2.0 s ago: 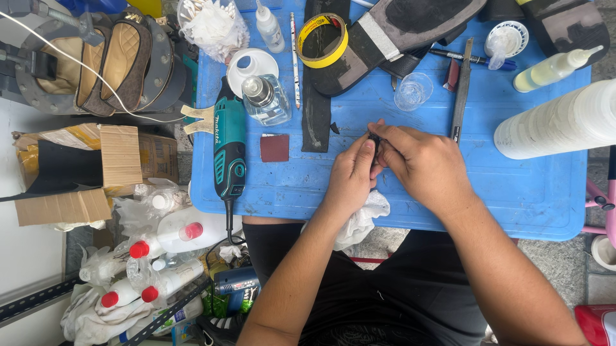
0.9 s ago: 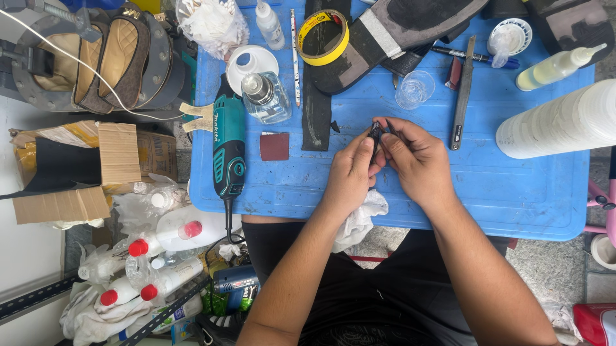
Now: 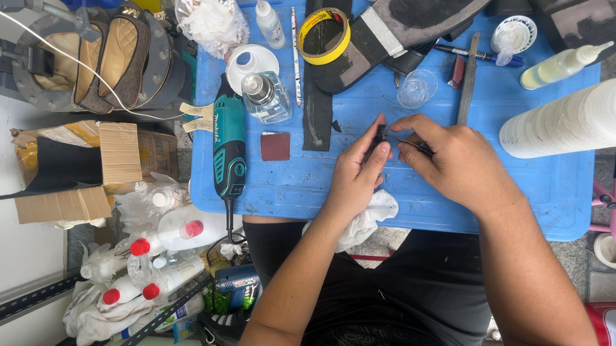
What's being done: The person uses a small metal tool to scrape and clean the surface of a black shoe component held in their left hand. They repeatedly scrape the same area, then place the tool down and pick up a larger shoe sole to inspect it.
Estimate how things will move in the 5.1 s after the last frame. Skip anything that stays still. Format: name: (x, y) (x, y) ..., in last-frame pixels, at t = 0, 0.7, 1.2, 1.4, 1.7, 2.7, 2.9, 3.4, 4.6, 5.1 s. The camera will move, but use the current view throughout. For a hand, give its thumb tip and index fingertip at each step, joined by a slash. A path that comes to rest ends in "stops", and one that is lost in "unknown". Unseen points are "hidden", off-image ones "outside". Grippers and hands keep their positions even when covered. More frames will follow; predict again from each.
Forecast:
small metal scraping tool: (413, 144) (412, 142) (413, 142) (412, 142) (407, 140) (417, 147) (417, 148) (415, 148) (401, 135) (413, 131)
left hand: (387, 146)/(383, 117) (390, 147)/(383, 117) (389, 146)/(385, 117) (391, 147)/(386, 117) (391, 147)/(384, 116) (397, 153)/(389, 128) (397, 153)/(387, 130) (396, 153)/(388, 137) (390, 146)/(385, 134) (392, 149)/(385, 133)
right hand: (401, 152)/(399, 128) (398, 148)/(393, 123) (401, 148)/(394, 121) (397, 146)/(390, 121) (396, 144)/(389, 121) (403, 153)/(399, 127) (405, 154)/(400, 128) (402, 154)/(398, 130) (394, 140)/(387, 123) (410, 137)/(403, 117)

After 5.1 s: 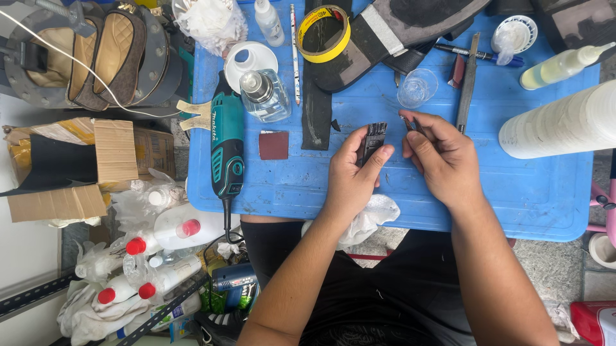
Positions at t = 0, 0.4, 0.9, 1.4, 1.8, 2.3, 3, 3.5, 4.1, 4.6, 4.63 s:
small metal scraping tool: (413, 128) (419, 147) (415, 146) (398, 138) (412, 126) (415, 146) (412, 143) (409, 143) (409, 135) (430, 129) (428, 130)
right hand: (410, 134)/(403, 114) (406, 150)/(407, 136) (401, 150)/(397, 127) (393, 147)/(391, 124) (404, 127)/(404, 111) (400, 150)/(397, 128) (401, 151)/(397, 128) (396, 147)/(395, 125) (406, 140)/(395, 128) (424, 130)/(417, 115) (421, 133)/(414, 118)

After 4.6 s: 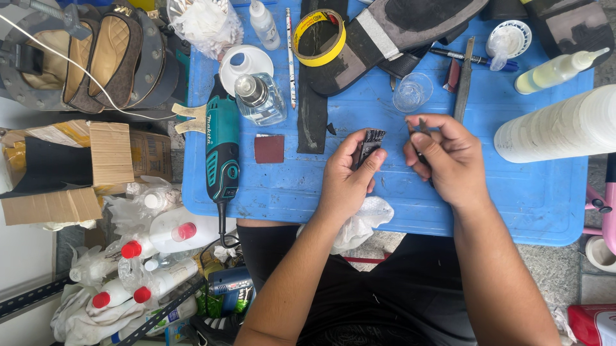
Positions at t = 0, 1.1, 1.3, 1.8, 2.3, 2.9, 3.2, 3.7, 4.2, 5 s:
small metal scraping tool: (423, 134) (407, 148) (407, 148) (401, 149) (388, 145) (396, 142) (403, 138) (405, 150) stops
right hand: (415, 137)/(409, 121) (398, 156)/(391, 134) (398, 158)/(393, 134) (391, 155)/(389, 135) (383, 149)/(385, 131) (393, 151)/(384, 134) (400, 142)/(388, 127) (394, 158)/(389, 137) (387, 153)/(386, 135) (392, 158)/(391, 135)

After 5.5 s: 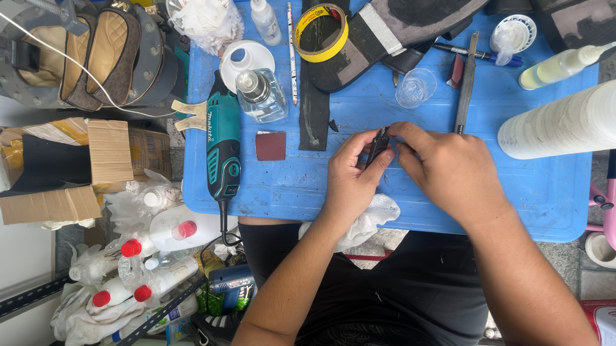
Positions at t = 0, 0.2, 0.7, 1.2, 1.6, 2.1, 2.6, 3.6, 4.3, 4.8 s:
small metal scraping tool: (404, 143) (398, 141) (415, 146) (407, 145) (406, 145) (396, 140) (414, 145) (404, 141) (404, 131) (426, 124)
right hand: (397, 150)/(396, 131) (391, 149)/(393, 129) (399, 149)/(398, 129) (393, 151)/(391, 131) (392, 151)/(392, 131) (390, 145)/(391, 127) (398, 147)/(399, 125) (390, 141)/(392, 122) (396, 139)/(395, 123) (416, 127)/(417, 113)

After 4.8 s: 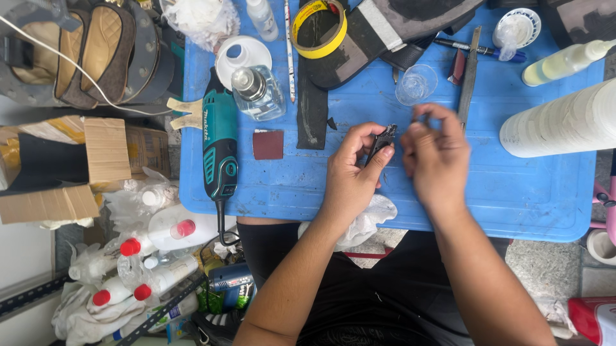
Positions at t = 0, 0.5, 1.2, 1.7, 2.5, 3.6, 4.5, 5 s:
small metal scraping tool: (424, 122) (411, 145) (403, 135) (434, 112) (408, 140) (406, 143) (401, 140) (419, 135)
right hand: (415, 125)/(416, 111) (395, 149)/(391, 122) (393, 139)/(388, 124) (429, 114)/(423, 104) (398, 150)/(390, 126) (397, 152)/(392, 131) (388, 148)/(384, 123) (400, 137)/(396, 116)

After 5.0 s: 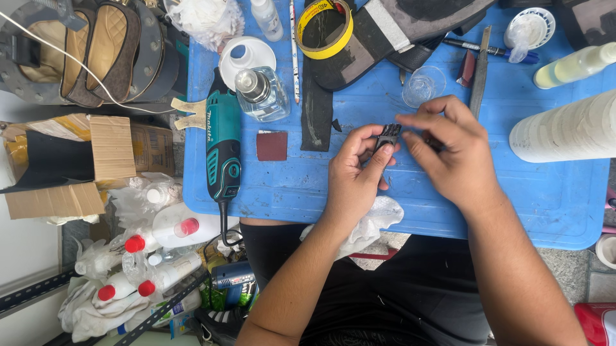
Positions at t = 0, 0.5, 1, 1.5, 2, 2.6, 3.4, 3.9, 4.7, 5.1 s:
small metal scraping tool: (425, 138) (414, 144) (410, 143) (418, 146) (423, 144) (415, 143) (415, 145) (409, 141) (415, 145) (416, 143)
right hand: (406, 140)/(403, 118) (398, 149)/(393, 126) (398, 148)/(393, 125) (401, 151)/(395, 125) (408, 143)/(400, 116) (400, 149)/(394, 126) (400, 150)/(392, 126) (396, 146)/(392, 125) (399, 148)/(393, 125) (400, 149)/(393, 128)

